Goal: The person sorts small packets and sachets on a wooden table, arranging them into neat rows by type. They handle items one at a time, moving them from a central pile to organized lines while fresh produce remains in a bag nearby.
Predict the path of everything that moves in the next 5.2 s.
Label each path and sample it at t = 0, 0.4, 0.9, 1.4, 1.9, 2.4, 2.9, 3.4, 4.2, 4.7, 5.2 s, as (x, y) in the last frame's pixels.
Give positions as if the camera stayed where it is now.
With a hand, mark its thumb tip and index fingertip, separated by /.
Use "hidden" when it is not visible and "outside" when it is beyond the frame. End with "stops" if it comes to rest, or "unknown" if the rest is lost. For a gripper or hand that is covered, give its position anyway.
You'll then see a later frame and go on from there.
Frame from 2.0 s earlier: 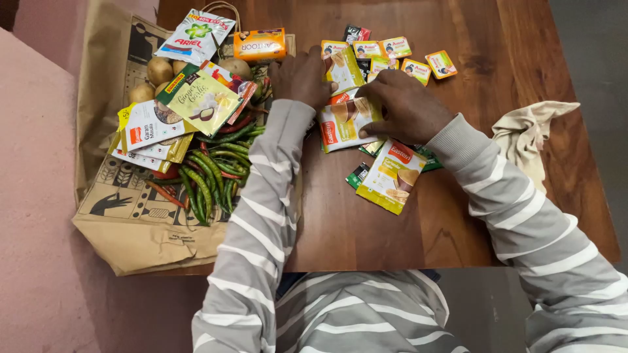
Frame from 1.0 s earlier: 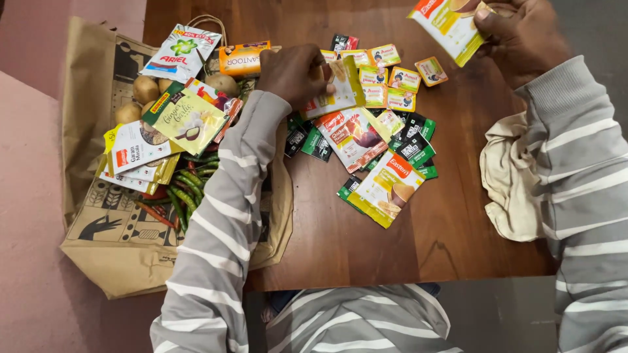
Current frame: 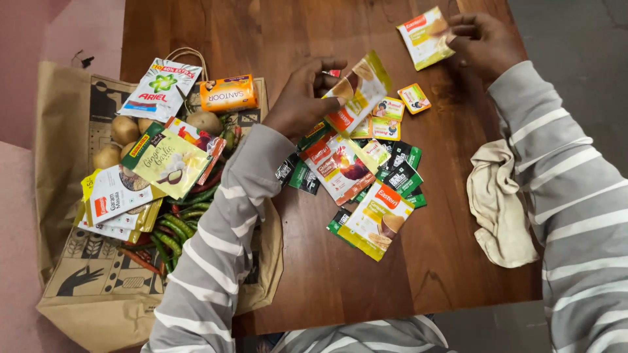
yellow and white Eastern coriander packet: (428, 38) (417, 31) outside outside outside outside outside outside outside outside hidden
yellow and white Eastern coriander packet: (357, 93) (358, 96) (344, 88) (348, 83) (347, 88) (347, 88) (347, 90) (353, 85) (349, 55) (352, 52) outside
left hand: (342, 104)/(343, 66) (346, 95)/(340, 67) (336, 90)/(329, 68) (337, 95)/(330, 63) (335, 87)/(330, 65) (334, 86)/(328, 65) (337, 78)/(335, 63) (343, 65)/(348, 54) (329, 60)/(341, 67) (329, 61)/(344, 71) (329, 62)/(343, 64)
right hand: (449, 40)/(452, 22) (424, 58)/(429, 44) (436, 26)/(451, 8) (445, 4)/outside outside outside (441, 28)/(462, 4) (380, 79)/(373, 46) (352, 105)/(367, 55) (357, 98)/(368, 53) (453, 21)/outside

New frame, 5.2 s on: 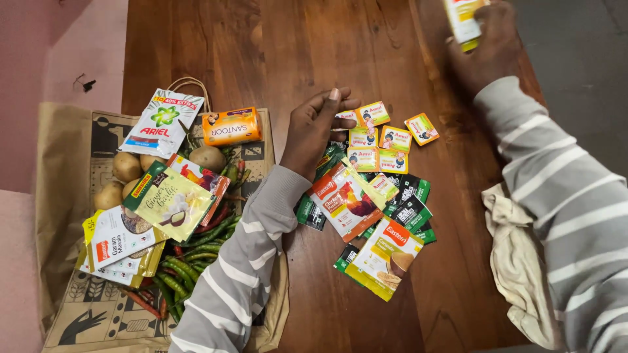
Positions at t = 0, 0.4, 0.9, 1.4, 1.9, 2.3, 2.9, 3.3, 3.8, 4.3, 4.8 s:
yellow and white Eastern coriander packet: (466, 17) (493, 9) (485, 7) (485, 8) (482, 7) (485, 12) (489, 20) stops
red Eastern chicken masala packet: (345, 202) (345, 202) (345, 202) (345, 202) (345, 202) (345, 202) (345, 202) (342, 201) (348, 182) (377, 138) (429, 70)
green ginger garlic paste sachet: hidden hidden hidden hidden hidden hidden hidden hidden (329, 207) (334, 188) (334, 188)
left hand: (335, 93)/(348, 92) (336, 92)/(350, 94) (336, 93)/(351, 96) (338, 93)/(352, 96) (336, 91)/(351, 93) (341, 93)/(346, 90) (327, 203)/(324, 166) (324, 201)/(321, 160) (337, 187)/(323, 157) (333, 159)/(333, 142) (335, 157)/(335, 141)
right hand: (460, 45)/(481, 19) (484, 34)/(503, 10) (483, 28)/outside (476, 24)/outside (475, 24)/(486, 3) (474, 30)/outside (370, 150)/(367, 123) (348, 214)/(348, 159) (359, 190)/(363, 175) (387, 149)/(383, 130) (441, 68)/(467, 41)

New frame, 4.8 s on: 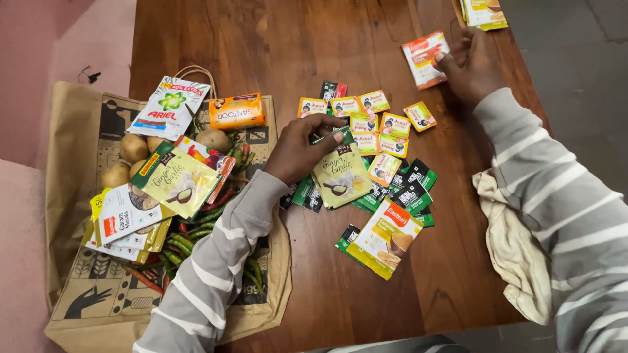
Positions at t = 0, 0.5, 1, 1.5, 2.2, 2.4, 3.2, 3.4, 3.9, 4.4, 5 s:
red Eastern chicken masala packet: (428, 61) (438, 26) (441, 7) (439, 8) stops
green ginger garlic paste sachet: (339, 169) (341, 164) (342, 160) (341, 159) (339, 157) (337, 151) (387, 81) (401, 74) (455, 48) (473, 64) (485, 54)
green ginger garlic paste sachet: hidden hidden hidden hidden hidden hidden (333, 172) (331, 172) (315, 147) (307, 119) (292, 117)
left hand: (341, 139)/(341, 124) (342, 139)/(340, 123) (344, 140)/(341, 121) (338, 136)/(340, 122) (334, 128)/(332, 114) (331, 123)/(330, 110) (327, 161)/(299, 144) (324, 162)/(296, 150) (312, 118)/(308, 124) (295, 109)/(291, 98) (278, 94)/(283, 89)
right hand: (439, 58)/(464, 33) (424, 56)/(439, 45) (424, 37)/(438, 18) (425, 36)/(438, 17) (383, 86)/(386, 56) (351, 144)/(356, 101) (404, 93)/(412, 59) (417, 83)/(424, 52) (477, 57)/(483, 25) (480, 71)/(492, 57) (481, 76)/(497, 65)

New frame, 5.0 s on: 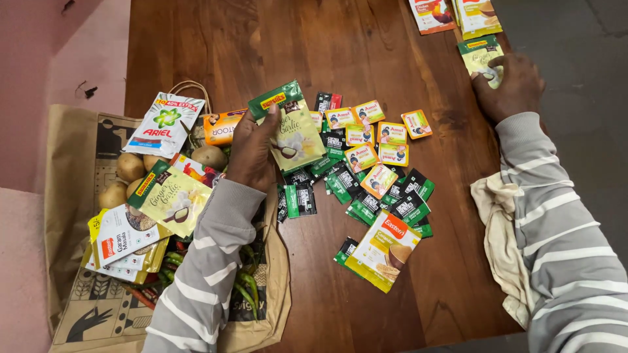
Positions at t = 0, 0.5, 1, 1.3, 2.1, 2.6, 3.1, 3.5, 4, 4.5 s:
green ginger garlic paste sachet: (483, 59) (495, 60) (494, 61) (492, 62) (518, 114) stops
green ginger garlic paste sachet: (289, 127) (293, 126) (299, 127) (299, 136) (322, 154) (346, 171) (402, 126) (518, 75) (513, 82) (507, 84)
left hand: (275, 105)/(280, 99) (279, 108)/(281, 101) (293, 121)/(286, 101) (294, 125)/(289, 106) (302, 137)/(318, 133) (322, 151)/(340, 144) (329, 157)/(335, 134) (299, 139)/(304, 130) (307, 159)/(300, 143) (306, 159)/(299, 144)
right hand: (479, 80)/(495, 69) (492, 83)/(511, 73) (493, 83)/(510, 70) (492, 78)/(515, 61) (354, 191)/(372, 132) (341, 202)/(359, 150) (396, 145)/(415, 109) (505, 94)/(523, 80) (504, 99)/(512, 91) (493, 98)/(500, 89)

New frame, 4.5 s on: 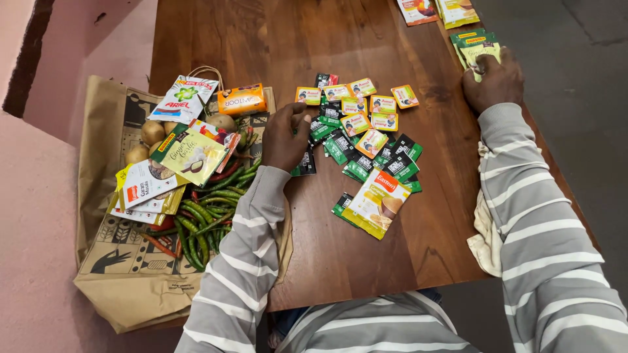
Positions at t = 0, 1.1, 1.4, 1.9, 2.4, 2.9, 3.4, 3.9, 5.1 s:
green ginger garlic paste sachet: (190, 154) (190, 154) (196, 145) (206, 143) (247, 106) (351, 121) (350, 135) (416, 88) (493, 59)
bunch of assorted masala packets: (149, 186) (149, 186) (167, 184) (168, 180) (223, 150) (329, 154) (330, 161) (333, 150) (337, 152)
left hand: (308, 119)/(301, 107) (156, 170)/(112, 170) (168, 179)/(131, 169) (156, 171)/(124, 160) (213, 135)/(196, 113) (327, 130)/(322, 114) (324, 134)/(315, 126) (320, 135)/(314, 129) (325, 140)/(313, 123)
right hand: (473, 72)/(480, 65) (249, 126)/(256, 79) (207, 160)/(217, 112) (215, 162)/(216, 121) (255, 129)/(248, 100) (358, 127)/(352, 116) (367, 131)/(367, 125) (438, 74)/(436, 67) (509, 70)/(518, 49)

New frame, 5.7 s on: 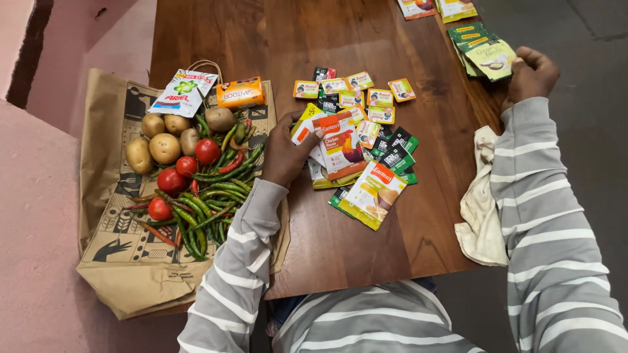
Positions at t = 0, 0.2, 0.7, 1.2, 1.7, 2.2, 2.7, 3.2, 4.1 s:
right hand: (516, 59)/(519, 50) (513, 58)/(514, 51) (485, 71)/(505, 59) (471, 85)/(497, 72) (466, 83)/(497, 74) (473, 81)/(498, 79) (477, 77)/(494, 74) (470, 81)/(490, 70) (467, 78)/(495, 65)

